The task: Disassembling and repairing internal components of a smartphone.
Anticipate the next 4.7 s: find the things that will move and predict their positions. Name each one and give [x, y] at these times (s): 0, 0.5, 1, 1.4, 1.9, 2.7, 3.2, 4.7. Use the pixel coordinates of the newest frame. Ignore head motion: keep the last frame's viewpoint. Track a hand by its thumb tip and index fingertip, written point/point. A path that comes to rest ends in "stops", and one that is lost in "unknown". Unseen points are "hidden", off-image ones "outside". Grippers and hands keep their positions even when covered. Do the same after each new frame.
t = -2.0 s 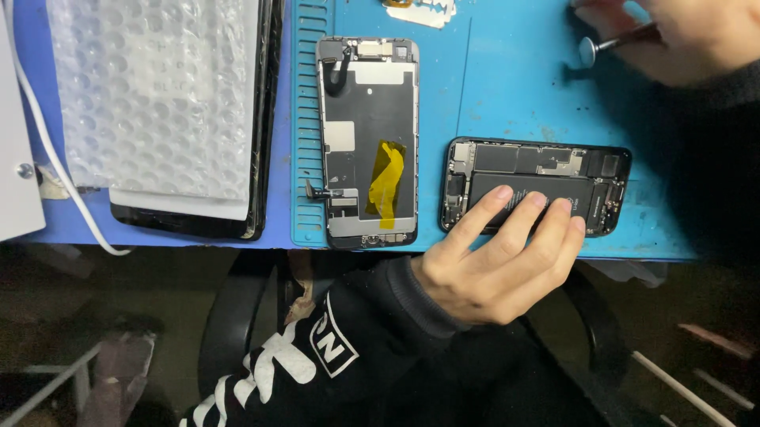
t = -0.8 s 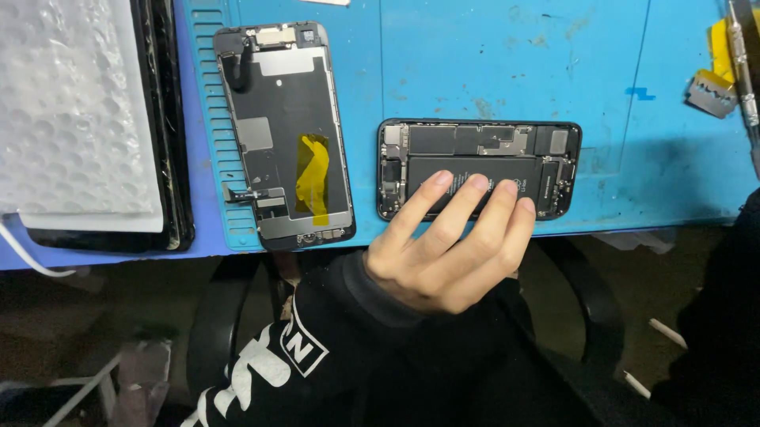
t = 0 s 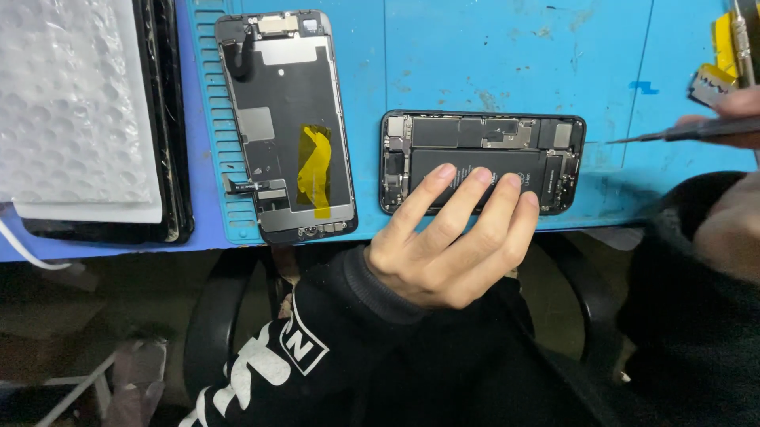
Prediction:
dark precision screwdriver with silver cap: hidden [641, 146] [638, 150] [642, 144] [649, 147] [643, 154] [646, 142] [725, 131]

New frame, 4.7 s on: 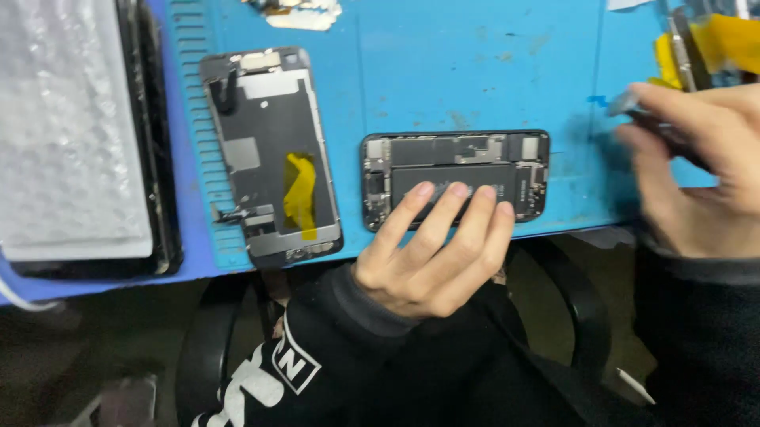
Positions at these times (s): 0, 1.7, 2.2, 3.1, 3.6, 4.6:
dark precision screwdriver with silver cap: [667, 133] [616, 121] stops
black curved tweezers: hidden outside [683, 159] [575, 182] [575, 185] [623, 61]
right hand: [660, 134]/[663, 106] outside/[715, 157] [580, 162]/[630, 149] [541, 182]/[578, 167] [539, 183]/[577, 169] [574, 90]/[587, 76]

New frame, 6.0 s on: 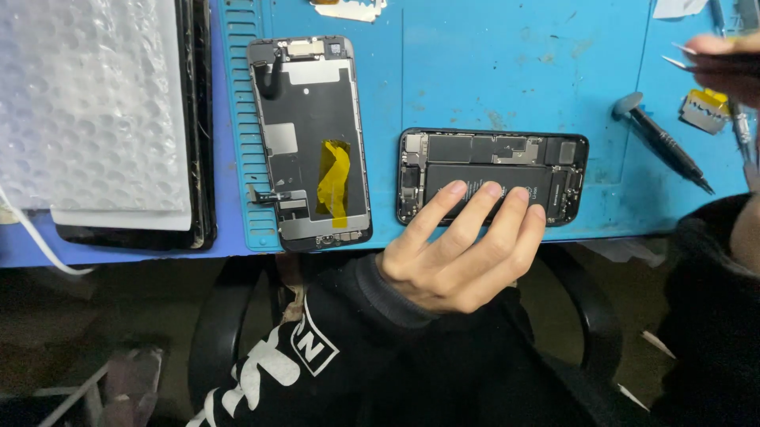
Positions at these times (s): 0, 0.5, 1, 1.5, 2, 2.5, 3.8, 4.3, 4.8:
dark precision screwdriver with silver cap: [663, 142] [663, 142] [663, 142] [666, 151] [650, 150] [626, 152] [616, 156] [623, 150] [629, 145]
black curved tweezers: hidden hidden [730, 108] [683, 109] [683, 109] [683, 109] hidden hidden hidden
left hand: [518, 232]/[529, 211] [518, 225]/[529, 206] [520, 227]/[529, 210] [512, 235]/[527, 210] [515, 238]/[524, 211] [500, 236]/[521, 212] [513, 242]/[528, 211] [513, 237]/[524, 211] [510, 236]/[525, 211]

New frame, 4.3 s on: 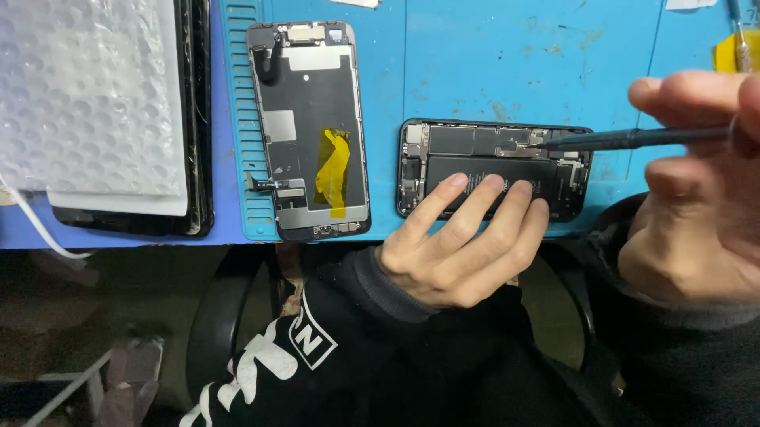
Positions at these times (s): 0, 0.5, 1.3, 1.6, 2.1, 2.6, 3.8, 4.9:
dark precision screwdriver with silver cap: [641, 140] [648, 134] [689, 137] [636, 142] stops
black curved tweezers: hidden hidden hidden [716, 104] [712, 55] outside [648, 12] [667, 110]

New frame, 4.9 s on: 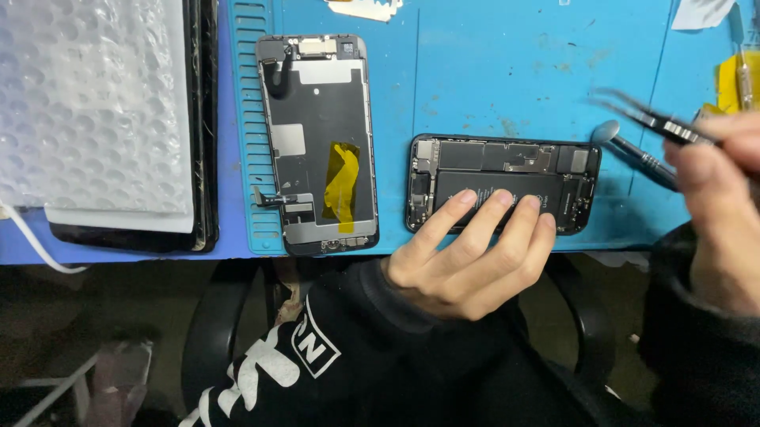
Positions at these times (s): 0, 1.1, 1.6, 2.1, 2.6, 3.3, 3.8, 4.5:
black curved tweezers: [671, 128] [605, 204] stops
right hand: [695, 168]/[696, 168] [605, 217]/[621, 209] stops

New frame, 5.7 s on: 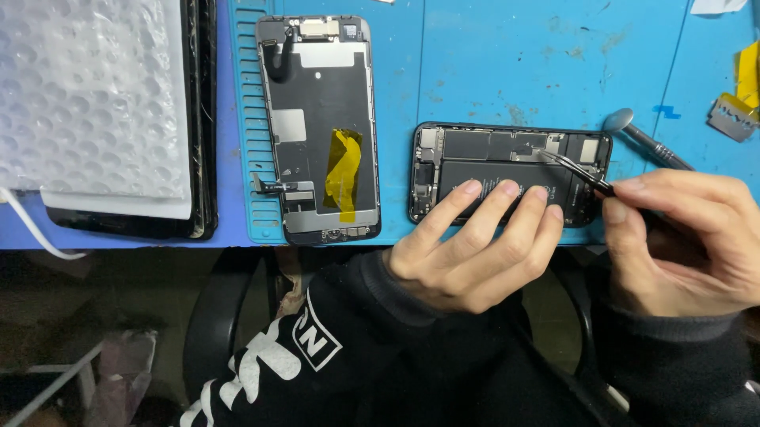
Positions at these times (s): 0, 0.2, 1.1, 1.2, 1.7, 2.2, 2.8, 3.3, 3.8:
dark precision screwdriver with silver cap: [654, 147] [654, 147] [654, 147] [654, 147] [654, 147] [654, 147] [654, 147] [654, 147] outside
black curved tweezers: [617, 193] [617, 193] [668, 146] [684, 96] [662, 18] [658, 17] [684, 92] [698, 134] [711, 147]
left hand: [521, 235]/[542, 213] [520, 234]/[542, 211] [529, 235]/[541, 214] [530, 238]/[542, 216] [525, 242]/[542, 223] [524, 243]/[542, 221] [522, 240]/[540, 218] [537, 240]/[547, 217] [535, 241]/[555, 219]
right hand: [620, 205]/[637, 204] [619, 205]/[635, 201] [667, 180]/[679, 163] [693, 142]/[689, 120] [663, 62]/[662, 35] [653, 58]/[655, 35] unknown

